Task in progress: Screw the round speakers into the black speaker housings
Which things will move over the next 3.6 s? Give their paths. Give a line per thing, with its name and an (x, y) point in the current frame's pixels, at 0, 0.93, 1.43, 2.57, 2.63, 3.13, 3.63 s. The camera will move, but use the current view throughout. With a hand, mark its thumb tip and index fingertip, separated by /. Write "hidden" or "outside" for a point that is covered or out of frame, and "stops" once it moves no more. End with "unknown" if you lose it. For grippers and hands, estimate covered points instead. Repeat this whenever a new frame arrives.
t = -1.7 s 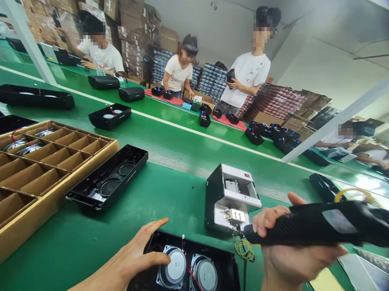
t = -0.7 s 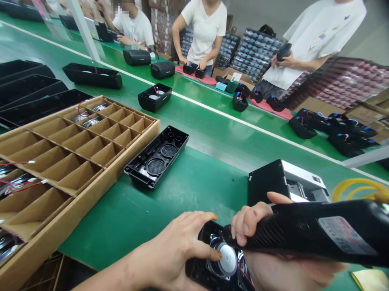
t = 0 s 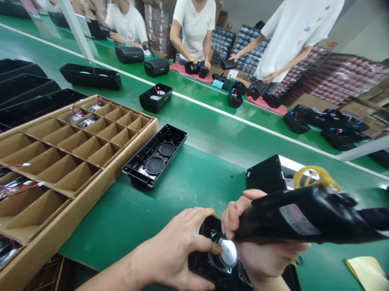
black electric screwdriver: (292, 217) outside outside outside outside outside (355, 290)
black housing with two speakers: (234, 259) (226, 254) (221, 246) (219, 247) stops
left hand: outside/(224, 255) (210, 283)/(223, 261) (200, 246)/(221, 242) (215, 261)/(237, 258) (219, 262)/(238, 259) (221, 290)/(236, 259) (220, 290)/(236, 259)
right hand: (347, 262)/(249, 196) outside/(321, 210) unknown

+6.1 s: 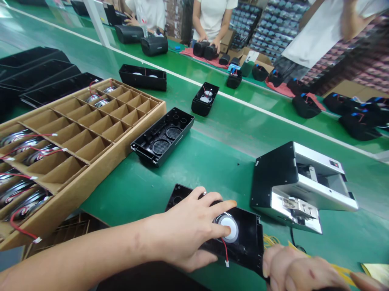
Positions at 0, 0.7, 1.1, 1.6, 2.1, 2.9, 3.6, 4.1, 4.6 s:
black electric screwdriver: (316, 285) outside outside outside outside outside outside outside (324, 269)
black housing with two speakers: (216, 226) (212, 226) (215, 224) (220, 228) (220, 226) (223, 226) (219, 225) (226, 233) (222, 232)
left hand: (217, 260)/(226, 234) (215, 262)/(227, 239) (187, 236)/(224, 227) (198, 240)/(230, 235) (199, 230)/(227, 231) (195, 234)/(231, 233) (198, 239)/(228, 233) (210, 259)/(232, 236) (211, 256)/(230, 234)

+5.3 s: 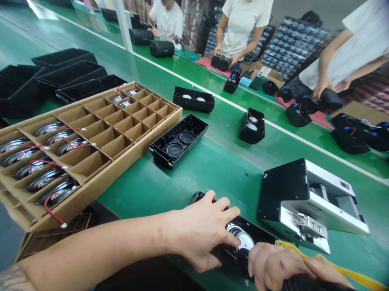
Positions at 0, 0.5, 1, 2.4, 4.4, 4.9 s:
black electric screwdriver: (295, 281) (297, 276) outside outside outside outside
black housing with two speakers: (231, 236) (234, 235) (230, 235) (234, 236) (235, 239) (240, 242)
left hand: (221, 262)/(238, 244) (220, 269)/(239, 244) (205, 253)/(224, 230) (213, 257)/(230, 234) (197, 245)/(226, 233) (200, 245)/(230, 235)
right hand: (327, 276)/(271, 287) (304, 266)/(289, 284) unknown

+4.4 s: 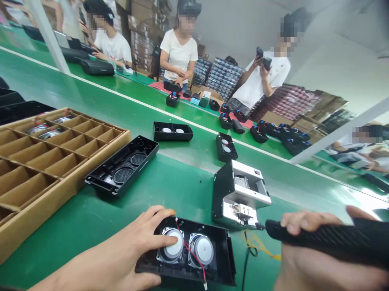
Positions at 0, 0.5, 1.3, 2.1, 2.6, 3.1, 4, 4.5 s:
black electric screwdriver: (337, 238) (333, 213) (334, 216) (331, 209) (323, 249) (231, 240) (201, 231) (216, 230)
black housing with two speakers: (186, 251) (192, 251) (191, 250) (191, 250) (191, 252) (185, 250) (180, 247) (179, 245)
left hand: (147, 277)/(177, 248) (151, 275)/(181, 249) (151, 275)/(179, 245) (152, 276)/(179, 247) (156, 281)/(178, 247) (163, 288)/(178, 247) (167, 289)/(180, 244) (167, 290)/(181, 245)
right hand: outside/(343, 212) (383, 251)/(298, 194) outside/(302, 194) (378, 244)/(296, 191) outside/(339, 213) (226, 225)/(217, 205) (204, 222)/(195, 209) (214, 221)/(200, 249)

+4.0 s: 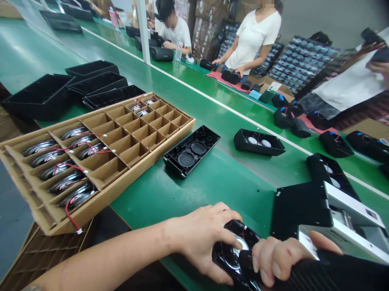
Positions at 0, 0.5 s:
right hand: (326, 264)/(315, 241) (319, 261)/(284, 279)

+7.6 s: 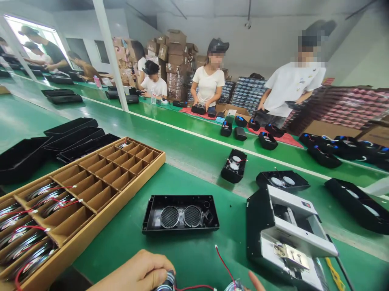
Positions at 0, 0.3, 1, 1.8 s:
round speaker with red wire: (165, 283) (159, 283) (160, 226) (170, 217)
round speaker with red wire: hidden hidden (227, 216) (195, 213)
left hand: (167, 271)/(173, 279) (163, 255)/(168, 269) (154, 239)/(166, 214) (166, 228)/(169, 219)

